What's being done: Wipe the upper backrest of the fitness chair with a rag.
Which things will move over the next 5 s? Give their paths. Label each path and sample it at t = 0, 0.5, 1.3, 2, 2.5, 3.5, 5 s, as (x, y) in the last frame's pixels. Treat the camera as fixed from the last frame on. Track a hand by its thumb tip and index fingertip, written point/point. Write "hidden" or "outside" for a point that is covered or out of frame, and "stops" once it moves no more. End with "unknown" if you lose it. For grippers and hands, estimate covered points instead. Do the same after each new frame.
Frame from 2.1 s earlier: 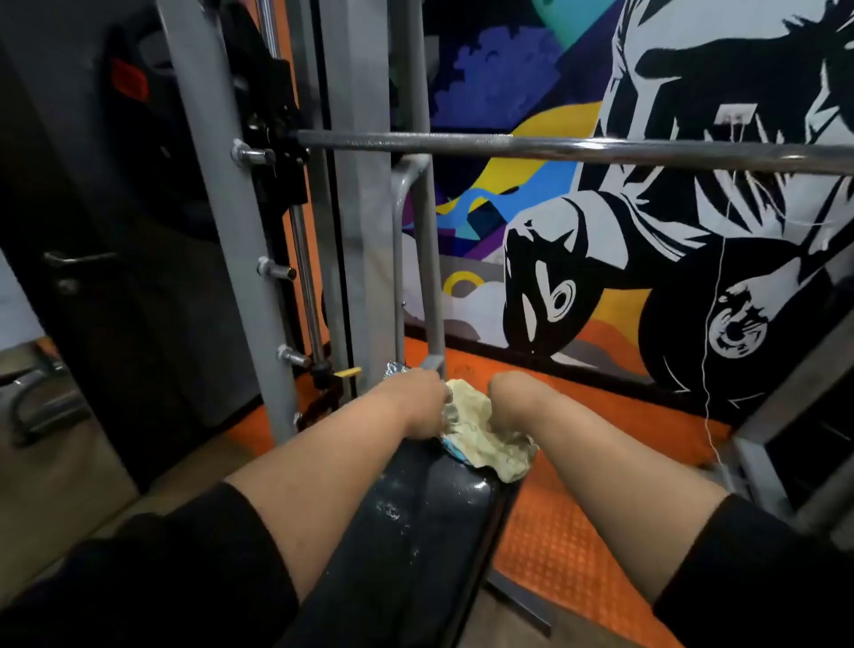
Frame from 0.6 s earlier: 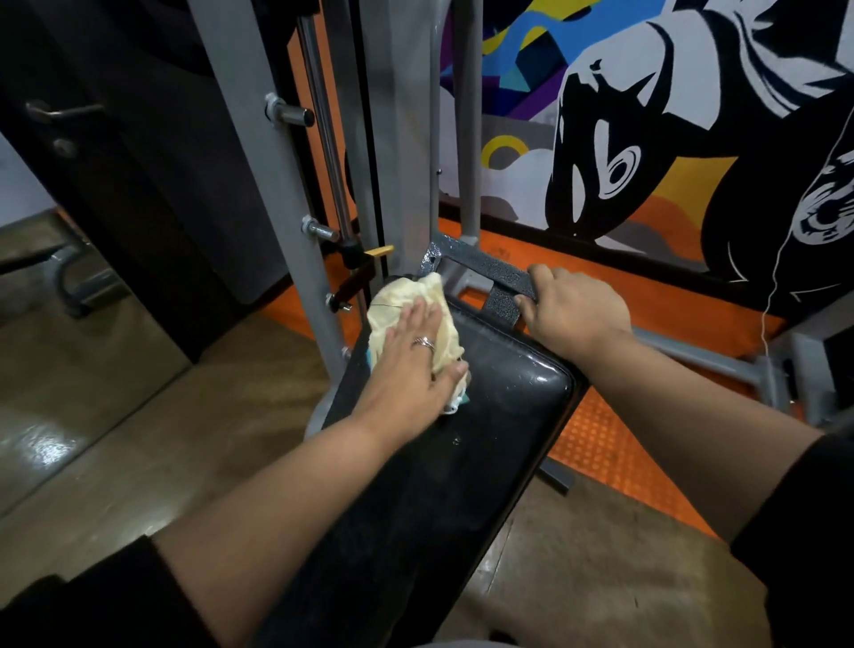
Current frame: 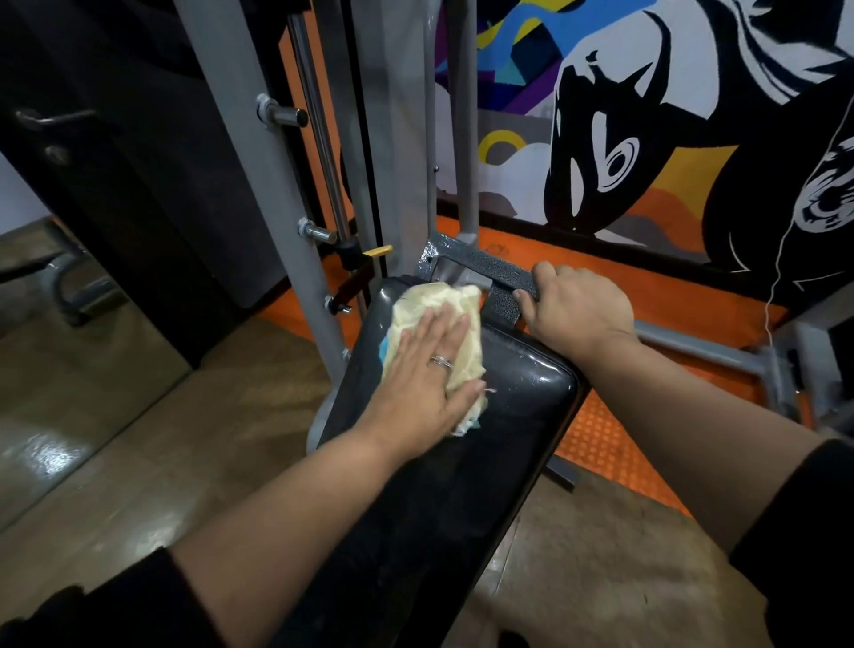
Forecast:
pale yellow rag with blue patch: (435, 345) (470, 334) (430, 304) (532, 363) (429, 306) (423, 309) (407, 308)
left hand: (482, 373)/(464, 306) (462, 361)/(502, 318) (452, 319)/(457, 283) (492, 409)/(546, 387) (412, 331)/(438, 305) (402, 338)/(436, 301) (396, 350)/(419, 298)

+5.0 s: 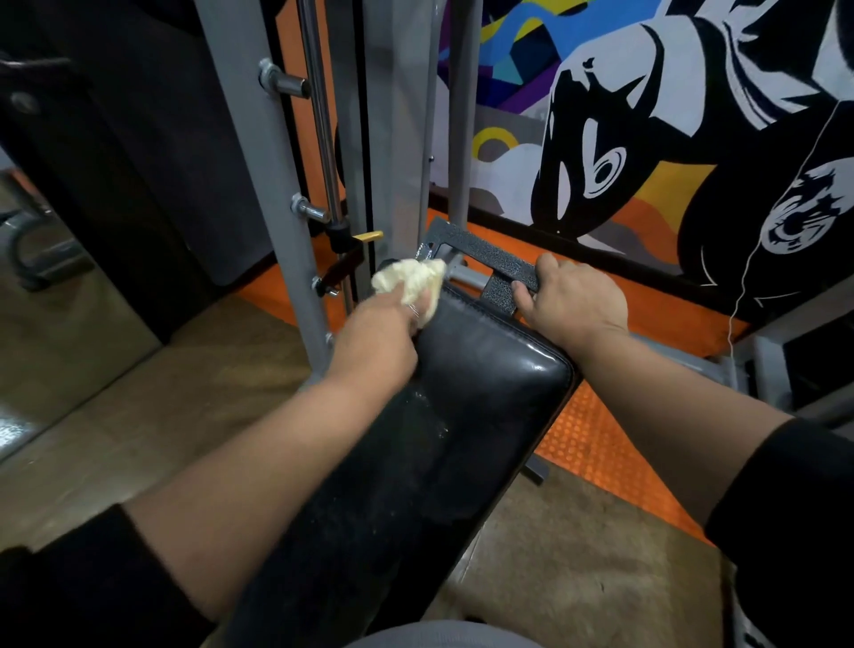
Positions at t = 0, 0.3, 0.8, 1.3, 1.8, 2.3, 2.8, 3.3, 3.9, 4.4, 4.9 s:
pale yellow rag with blue patch: (408, 290) (473, 338) (375, 295) (377, 288) (413, 318) (382, 293) (441, 329) (492, 363) (515, 370) (510, 376) (461, 385)
left hand: (396, 331)/(421, 281) (454, 372)/(496, 328) (379, 318)/(385, 287) (384, 302)/(386, 283) (424, 354)/(430, 312) (383, 317)/(393, 285) (427, 383)/(454, 343) (459, 421)/(514, 376) (506, 419)/(543, 397) (485, 419)/(531, 395) (443, 441)/(480, 394)
right hand: (517, 277)/(545, 277) (515, 278)/(545, 275) (517, 276)/(547, 279) (517, 276)/(546, 282) (517, 275)/(546, 280) (518, 275)/(547, 281) (516, 277)/(546, 277) (518, 275)/(547, 276) (517, 276)/(547, 275) (516, 275)/(544, 274) (510, 317)/(503, 307)

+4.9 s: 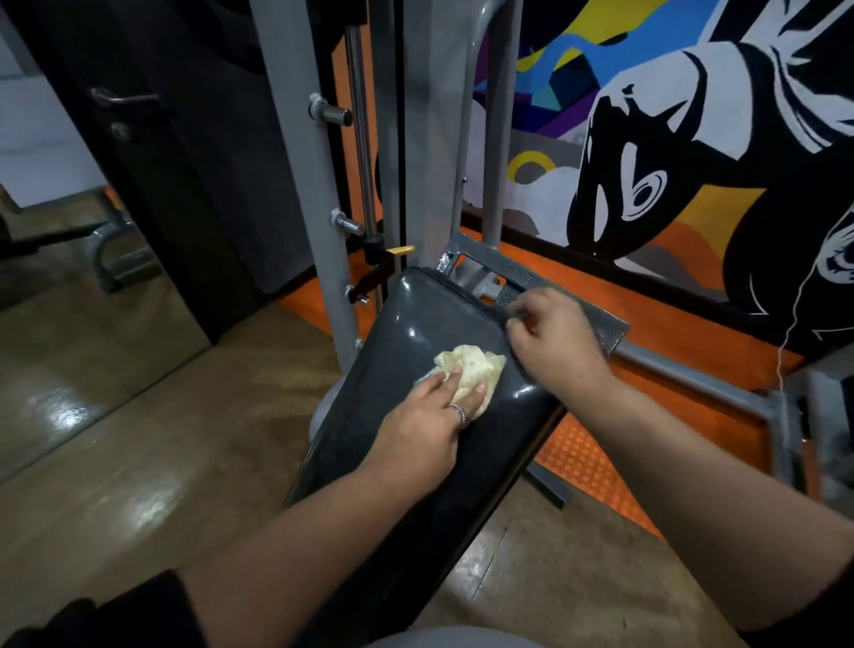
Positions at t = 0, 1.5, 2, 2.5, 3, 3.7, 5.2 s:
pale yellow rag with blue patch: (464, 379) (393, 318) (381, 337) (377, 356) (382, 324) (421, 362) (472, 447)
left hand: (445, 429)/(482, 389) (395, 344)/(405, 308) (389, 359)/(400, 325) (382, 377)/(397, 346) (386, 343)/(397, 313) (401, 399)/(437, 356) (474, 493)/(489, 488)
right hand: (513, 319)/(508, 311) (512, 331)/(512, 321) (517, 331)/(519, 324) (514, 332)/(523, 329) (518, 332)/(528, 333) (525, 333)/(529, 332) (528, 335)/(531, 329)

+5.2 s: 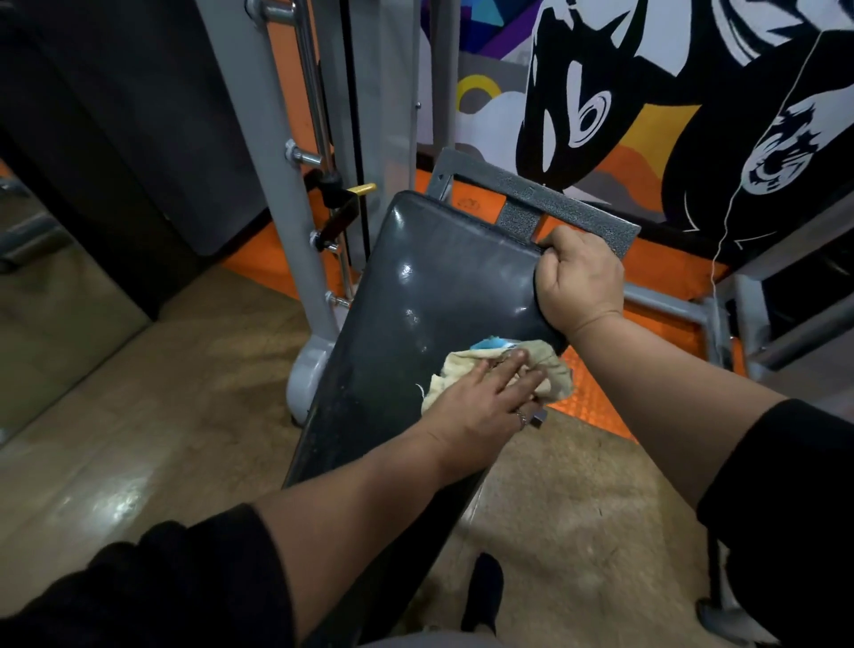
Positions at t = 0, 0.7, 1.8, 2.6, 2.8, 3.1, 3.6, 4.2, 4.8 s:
pale yellow rag with blue patch: (499, 374) (476, 338) (384, 273) (444, 337) (424, 301) (467, 331) (467, 352) (459, 356) (506, 303)
left hand: (512, 416)/(519, 411) (451, 381)/(493, 340) (377, 307)/(397, 260) (401, 385)/(462, 347) (405, 343)/(442, 291) (445, 374)/(497, 330) (455, 398)/(500, 352) (455, 392)/(484, 378) (499, 324)/(535, 320)
right hand: (550, 251)/(546, 246) (552, 250)/(548, 247) (551, 248)/(546, 247) (551, 246)/(547, 246) (551, 248)/(547, 249) (538, 247)/(545, 247) (503, 255)/(535, 251) (515, 260)/(530, 244) (579, 212)/(528, 243)

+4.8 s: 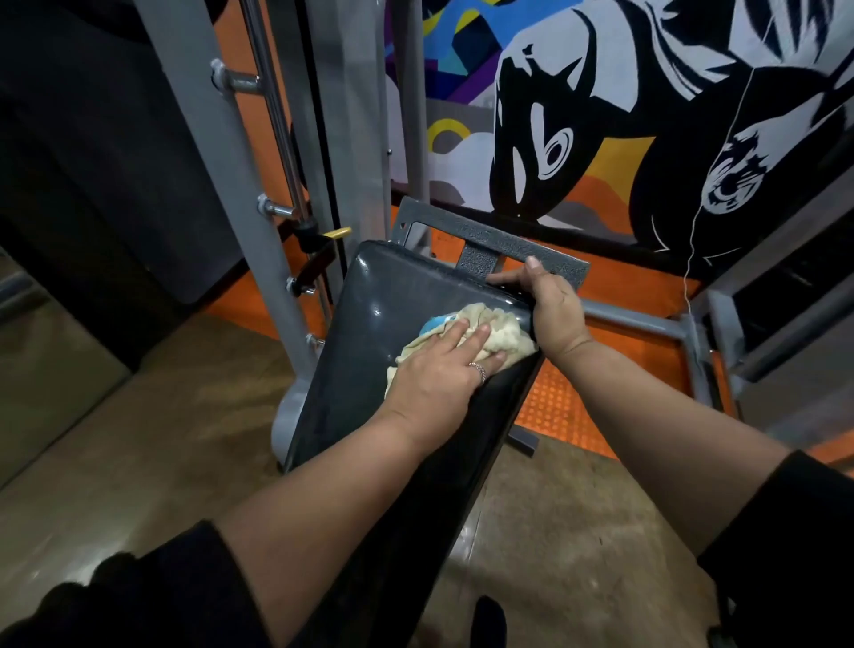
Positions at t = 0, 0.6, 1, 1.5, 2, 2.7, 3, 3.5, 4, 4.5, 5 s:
pale yellow rag with blue patch: (467, 345) (454, 382) (392, 417) (360, 384) (324, 351) (359, 337) (346, 348) (353, 319) (358, 320) (351, 312) (375, 305)
left hand: (461, 366)/(497, 358) (436, 413)/(469, 406) (376, 443)/(425, 409) (330, 442)/(369, 399) (328, 365)/(336, 337) (378, 355)/(373, 306) (373, 350)/(346, 310) (396, 335)/(370, 285) (398, 325)/(369, 286) (376, 305)/(347, 276) (405, 311)/(396, 271)
right hand: (526, 255)/(485, 284) (518, 265)/(487, 282) (492, 289)/(498, 290) (487, 293)/(494, 291) (483, 298)/(493, 295) (485, 296)/(494, 295) (484, 297)/(493, 295) (483, 295)/(492, 294) (486, 297)/(493, 295) (485, 298)/(492, 298) (487, 288)/(488, 288)

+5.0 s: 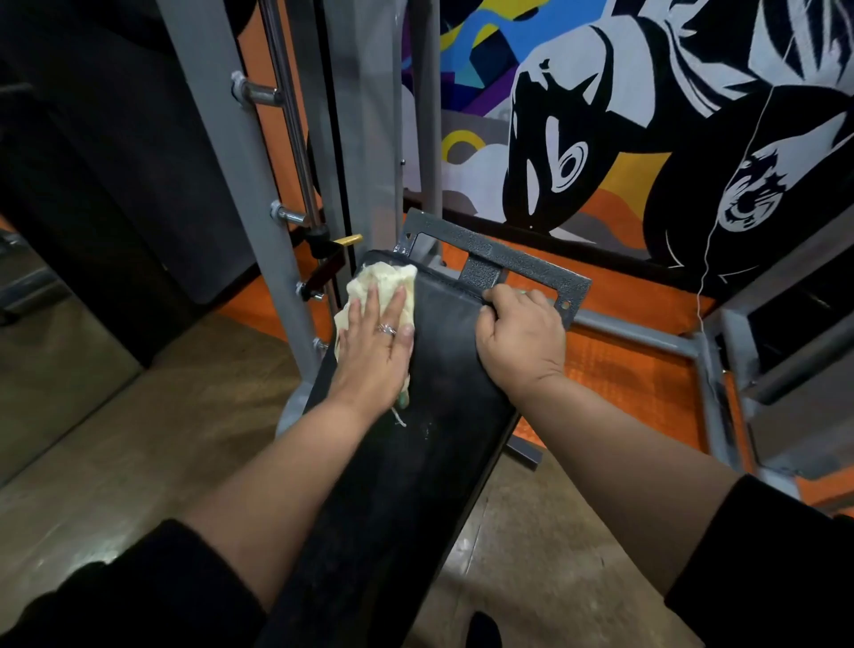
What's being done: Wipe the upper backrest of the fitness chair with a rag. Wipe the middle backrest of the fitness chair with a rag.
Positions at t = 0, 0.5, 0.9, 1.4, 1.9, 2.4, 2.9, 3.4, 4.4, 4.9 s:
pale yellow rag with blue patch: (378, 314) (448, 349) (448, 333) (465, 330) (431, 393) (439, 374) (457, 377) (446, 402) (436, 434) (390, 429)
left hand: (406, 321)/(400, 282) (489, 392)/(484, 334) (493, 369)/(487, 312) (501, 366)/(510, 315) (445, 448)/(465, 406) (466, 411)/(476, 360) (482, 412)/(501, 368) (480, 416)/(484, 371) (466, 444)/(465, 400) (417, 426)/(406, 383)
right hand: (488, 302)/(489, 301) (520, 295)/(496, 300) (529, 283)/(500, 297) (532, 283)/(508, 317) (518, 289)/(504, 309) (514, 304)/(499, 305) (527, 305)/(517, 317) (520, 311)/(516, 325) (495, 335)/(487, 315) (455, 378)/(452, 355)

